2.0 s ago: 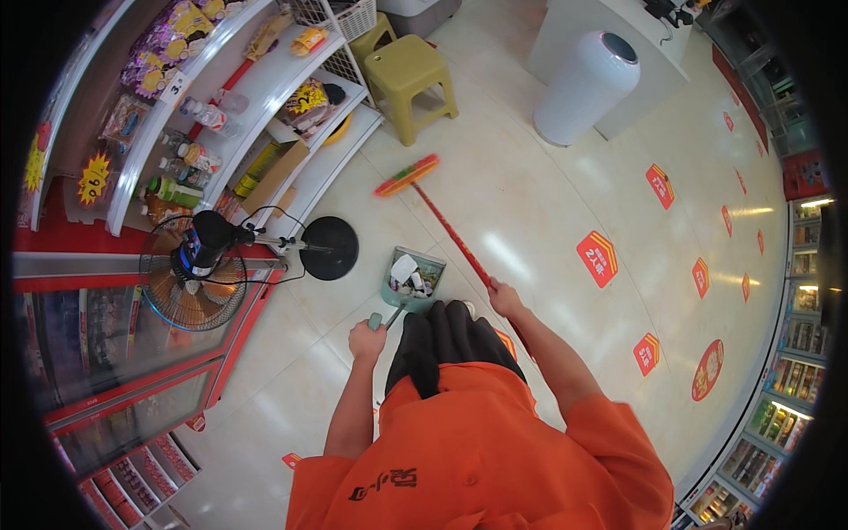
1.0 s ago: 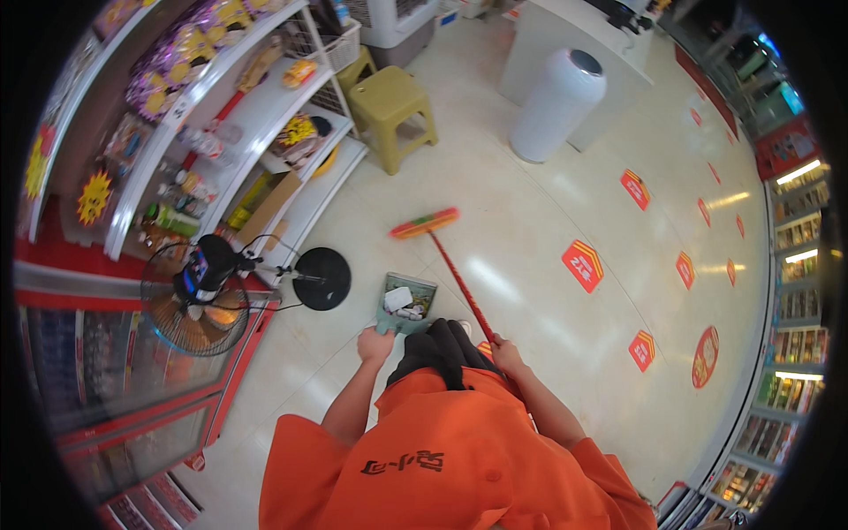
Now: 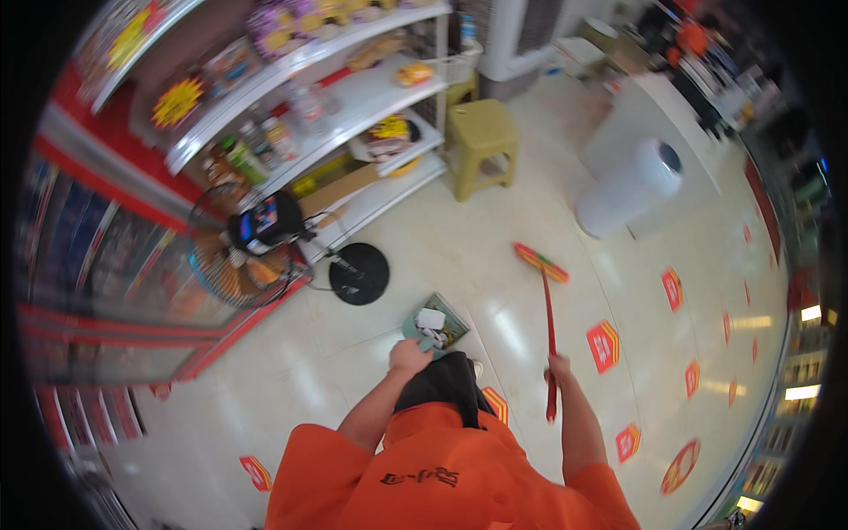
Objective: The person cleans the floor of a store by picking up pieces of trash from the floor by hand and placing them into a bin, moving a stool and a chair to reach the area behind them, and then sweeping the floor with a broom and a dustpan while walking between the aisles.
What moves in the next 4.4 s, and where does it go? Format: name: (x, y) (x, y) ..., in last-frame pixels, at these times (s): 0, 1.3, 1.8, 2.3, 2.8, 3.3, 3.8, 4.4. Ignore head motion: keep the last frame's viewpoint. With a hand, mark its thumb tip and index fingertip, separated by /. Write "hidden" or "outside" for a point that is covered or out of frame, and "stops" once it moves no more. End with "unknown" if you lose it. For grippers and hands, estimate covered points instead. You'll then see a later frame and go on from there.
red broom with orange bristles: (549, 311) (509, 359) (448, 390) (348, 415) (261, 414) (219, 436) (205, 454) hidden
green long-handled dustpan: (435, 326) (365, 463) outside outside outside (187, 528) (172, 515) outside
left hand: (431, 351)/(421, 347) (373, 494)/(385, 491) outside outside outside outside outside outside
right hand: (549, 354)/(547, 356) (524, 376)/(527, 382) (436, 401)/(442, 402) (361, 422)/(364, 418) (266, 414)/(270, 417) (222, 438)/(224, 440) (206, 454)/(205, 456) (155, 473)/(156, 472)

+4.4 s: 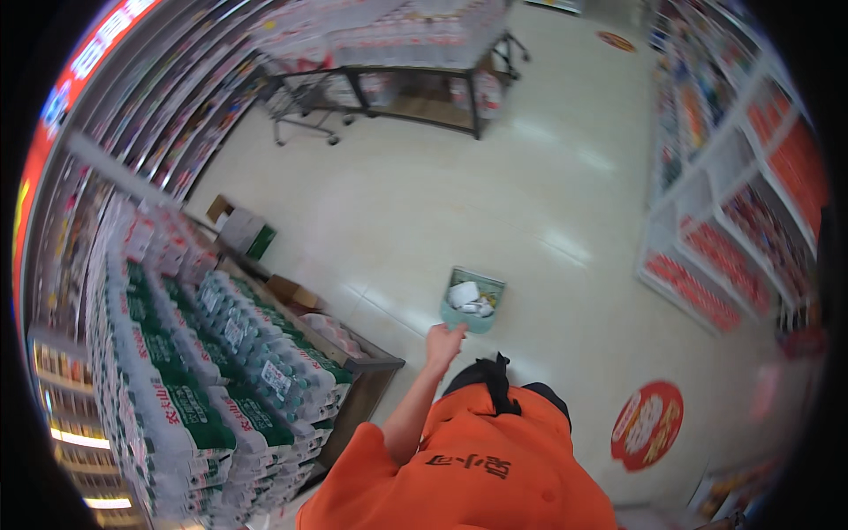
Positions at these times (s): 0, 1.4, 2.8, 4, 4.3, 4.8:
red broom with orange bristles: hidden (628, 152) (608, 30) (585, 10) (584, 6) (610, 19)
green long-handled dustpan: (472, 301) (565, 53) (566, 4) (570, 11) stops
left hand: (465, 325)/(460, 335) (553, 58)/(552, 63) (559, 5)/(559, 8) stops
right hand: (569, 446)/(566, 450) (619, 151)/(622, 157) (608, 30)/(607, 29) (604, 11)/(602, 14) (606, 8)/(604, 9) (609, 20)/(612, 23)

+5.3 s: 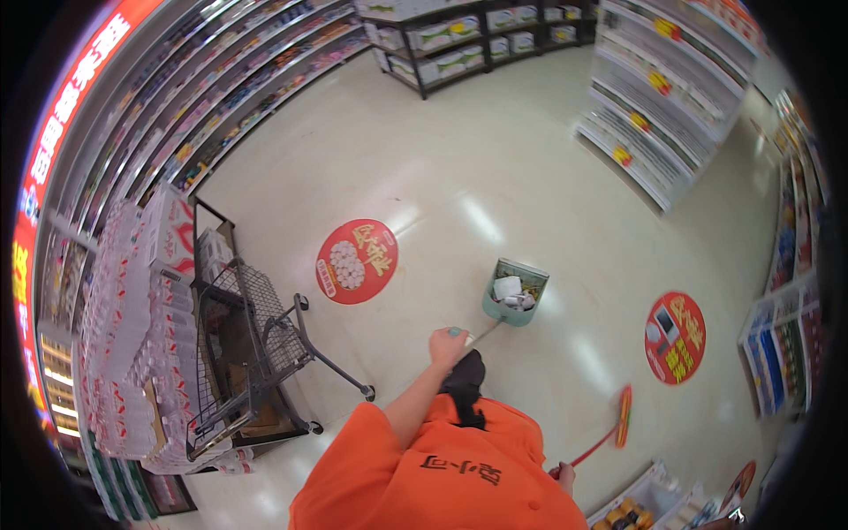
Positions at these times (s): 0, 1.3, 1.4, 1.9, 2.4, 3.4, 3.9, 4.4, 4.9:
red broom with orange bristles: (599, 443) (403, 143) (400, 141) (370, 112) (377, 77) (317, 74) (301, 83) (286, 75) (310, 54)
green long-handled dustpan: (514, 294) (373, 174) (371, 174) (362, 161) (325, 118) (296, 98) (287, 98) (285, 101) (286, 84)
left hand: (464, 333)/(457, 338) (362, 180)/(357, 190) (360, 177)/(355, 187) (348, 182)/(347, 190) (315, 129)/(315, 136) (293, 99)/(295, 106) (285, 97)/(288, 102) (285, 98)/(288, 100) (282, 84)/(285, 85)
right hand: (560, 463)/(563, 467) (449, 144)/(448, 147) (447, 137)/(446, 141) (420, 89)/(417, 95) (393, 81)/(393, 82) (332, 70)/(332, 71) (323, 65)/(319, 68) (305, 43)/(305, 49) (317, 47)/(321, 49)

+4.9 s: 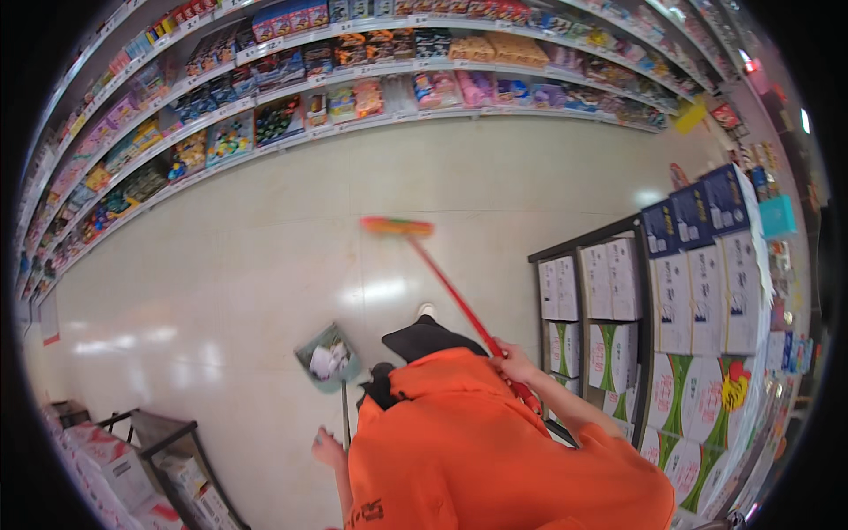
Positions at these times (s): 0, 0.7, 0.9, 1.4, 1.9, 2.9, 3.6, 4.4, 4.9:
red broom with orange bristles: (453, 293) (539, 212) (548, 199) (607, 174) (649, 164) (706, 191) (725, 200) (741, 192) (737, 204)
green long-handled dustpan: (329, 360) (423, 151) (471, 126) (568, 109) (625, 107) (698, 145) (719, 158) (727, 155) (731, 161)
left hand: (323, 428)/(334, 438) (376, 170)/(369, 181) (426, 127)/(417, 134) (519, 79)/(514, 84) (605, 91)/(600, 92) (689, 128)/(688, 129) (712, 139)/(711, 141) (723, 143)/(722, 144) (729, 149)/(726, 147)
right hand: (493, 361)/(494, 335) (525, 257)/(532, 257) (530, 241)/(538, 245) (588, 182)/(590, 187) (635, 169)/(633, 174) (700, 193)/(699, 195) (723, 206)/(721, 206) (740, 197)/(739, 196) (735, 200)/(734, 201)

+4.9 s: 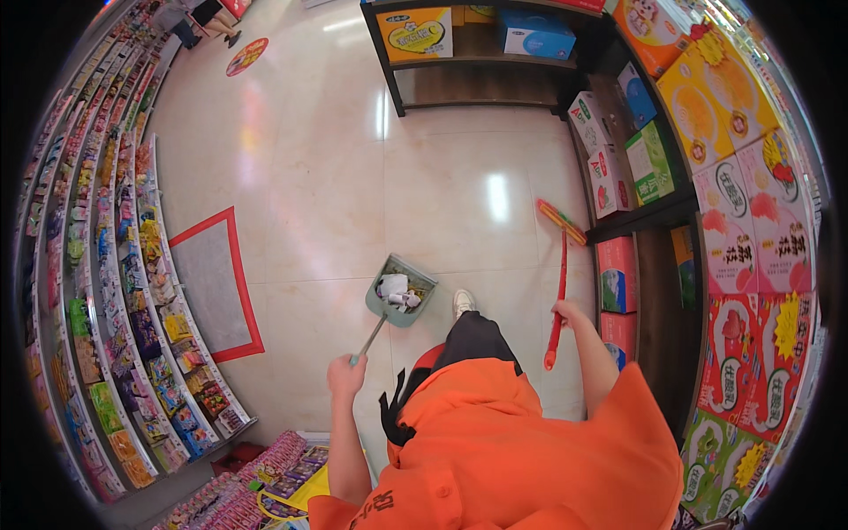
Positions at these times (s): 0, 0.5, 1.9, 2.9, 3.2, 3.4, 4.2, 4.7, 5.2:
red broom with orange bristles: (563, 276) (491, 273) (452, 222) (358, 137) (317, 101) (286, 71) (282, 8) outside outside
green long-handled dustpan: (400, 293) (391, 252) (294, 247) (206, 189) (201, 152) (201, 113) (228, 10) outside outside
left hand: (363, 356)/(355, 365) (395, 271)/(385, 280) (291, 275)/(297, 285) (200, 218)/(205, 219) (190, 172)/(193, 173) (186, 135)/(187, 137) (221, 17)/(218, 20) outside outside
right hand: (553, 307)/(555, 309) (495, 342)/(511, 320) (469, 241)/(471, 247) (357, 144)/(363, 145) (316, 109)/(316, 111) (285, 70)/(285, 69) (280, 10)/(282, 10) outside outside

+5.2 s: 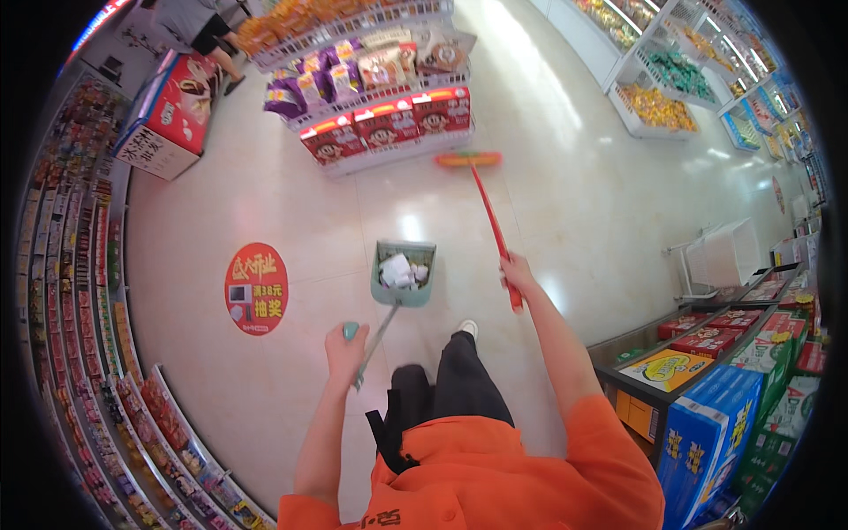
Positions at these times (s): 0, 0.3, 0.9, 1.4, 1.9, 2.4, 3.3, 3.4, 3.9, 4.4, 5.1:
red broom with orange bristles: (493, 223) (489, 236) (460, 229) (452, 266) (407, 225) (419, 275) (364, 226) (355, 219) (274, 226) (261, 179) (199, 195)
green long-handled dustpan: (403, 274) (428, 236) (426, 236) (382, 252) (375, 262) (362, 282) (257, 337) (246, 335) (190, 340) (164, 324) (140, 252)
left hand: (366, 328)/(361, 338) (406, 263)/(395, 270) (416, 250)/(403, 253) (406, 235)/(402, 247) (412, 265)/(415, 278) (389, 258)/(387, 272) (269, 344)/(272, 352) (255, 349)/(260, 357) (203, 363)/(211, 367) (169, 324)/(175, 328) (136, 282)/(136, 285)
right hand: (503, 262)/(501, 258) (509, 304)/(512, 294) (491, 301)/(492, 287) (513, 341)/(510, 327) (460, 284)/(458, 272) (501, 327)/(498, 320) (358, 239)/(357, 238) (337, 243)/(336, 241) (275, 220)/(268, 224) (264, 180)/(259, 183) (201, 192)/(199, 191)

